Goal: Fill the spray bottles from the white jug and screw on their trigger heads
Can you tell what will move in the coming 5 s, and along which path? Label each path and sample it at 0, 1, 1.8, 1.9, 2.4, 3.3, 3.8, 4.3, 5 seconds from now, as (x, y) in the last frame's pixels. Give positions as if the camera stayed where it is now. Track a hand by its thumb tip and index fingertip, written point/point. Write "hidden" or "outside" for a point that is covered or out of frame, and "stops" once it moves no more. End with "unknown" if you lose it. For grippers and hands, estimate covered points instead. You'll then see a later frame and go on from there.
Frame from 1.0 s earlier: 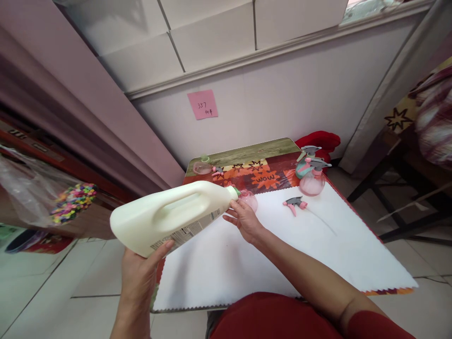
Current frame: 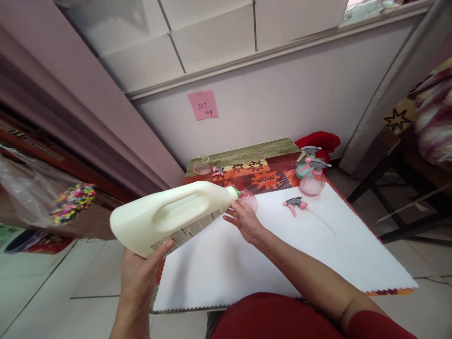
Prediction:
white jug with green spout: (172, 218) (175, 218) (179, 234) (176, 233) (178, 218) stops
pink translucent spray bottle: (249, 202) (249, 202) (249, 202) (249, 202) (249, 202) (248, 201) (247, 209) (247, 216) (247, 219)
grey and pink trigger head: (295, 203) (295, 203) (295, 203) (295, 203) (295, 203) (296, 203) (300, 182) (293, 164) (275, 175)
right hand: (230, 200)/(229, 203) (231, 200)/(230, 203) (191, 265)/(201, 220) (187, 265)/(197, 225) (189, 233)/(195, 209) (300, 206)/(302, 199) (291, 188)/(290, 190) (275, 168)/(272, 161) (260, 181)/(259, 174)

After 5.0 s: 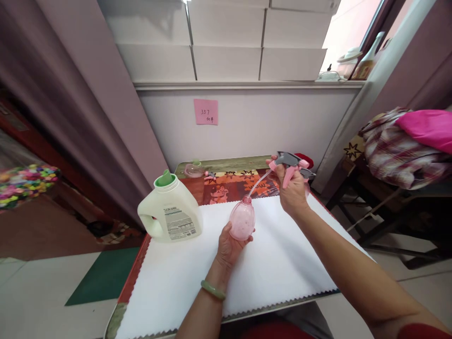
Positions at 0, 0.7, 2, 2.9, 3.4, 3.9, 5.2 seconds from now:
pink translucent spray bottle: (242, 220) (252, 224) (264, 230) (256, 232) (252, 228) (254, 223) (239, 216)
grey and pink trigger head: (287, 162) (279, 176) (298, 174) (290, 185) (296, 188) hidden (247, 176)
left hand: (232, 220)/(241, 216) (238, 222)/(254, 220) (255, 227)/(267, 223) (235, 227)/(272, 240) (264, 241)/(218, 220) (268, 237)/(246, 220) (237, 224)/(228, 213)
right hand: (277, 163)/(271, 163) (271, 179)/(262, 182) (291, 180)/(276, 189) (276, 190)/(266, 193) (283, 187)/(272, 192) unknown

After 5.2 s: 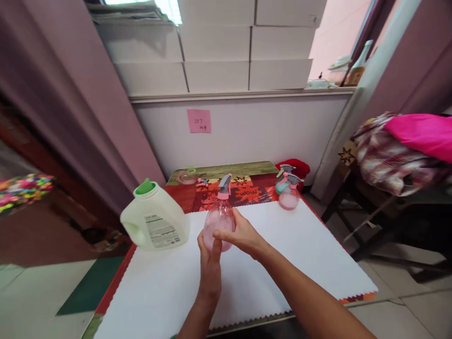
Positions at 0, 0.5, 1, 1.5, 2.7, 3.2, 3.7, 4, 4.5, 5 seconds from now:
pink translucent spray bottle: (220, 225) (257, 187) (264, 190) stops
grey and pink trigger head: (225, 186) (261, 167) (269, 172) stops
pink translucent spray bottle: (187, 178) (187, 178) (187, 178) (187, 178) (230, 241) (231, 249) (232, 245) (234, 258) (200, 289) (224, 210)
grey and pink trigger head: (203, 182) (203, 182) (203, 182) hidden (242, 198) (260, 210) (267, 211) (255, 218) (291, 177) (273, 220)
left hand: (213, 234)/(209, 222) (228, 254)/(225, 244) (218, 199)/(210, 196) (210, 180)/(204, 178) (232, 201)/(232, 199) (228, 267)/(222, 255) (241, 287)/(208, 237) (244, 281)/(225, 241) (182, 278)/(212, 267) (234, 220)/(218, 205)
right hand: (214, 233)/(219, 213) (252, 190)/(261, 179) (255, 192)/(269, 186) (234, 203)/(238, 199) (231, 206)/(230, 207) (248, 208)/(243, 222) (252, 208)/(251, 219) (238, 219)/(235, 228) (289, 179)/(288, 192) (273, 216)/(280, 220)

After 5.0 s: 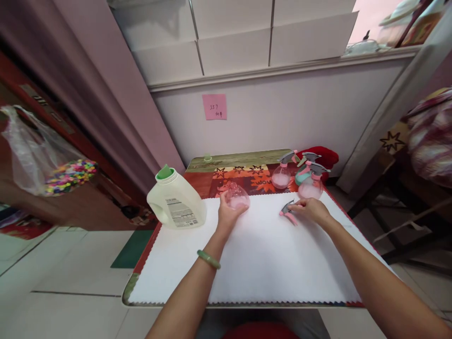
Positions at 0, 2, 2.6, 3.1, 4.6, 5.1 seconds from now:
white jug with green spout: (177, 202) hidden (194, 218) (191, 220) (194, 194) (194, 190)
pink translucent spray bottle: (237, 197) (251, 197) stops
right hand: (288, 206)/(296, 210) (241, 238)/(241, 252) (218, 240)/(229, 208) (213, 215)/(218, 200) (240, 181)/(232, 179) (242, 180)/(233, 179)

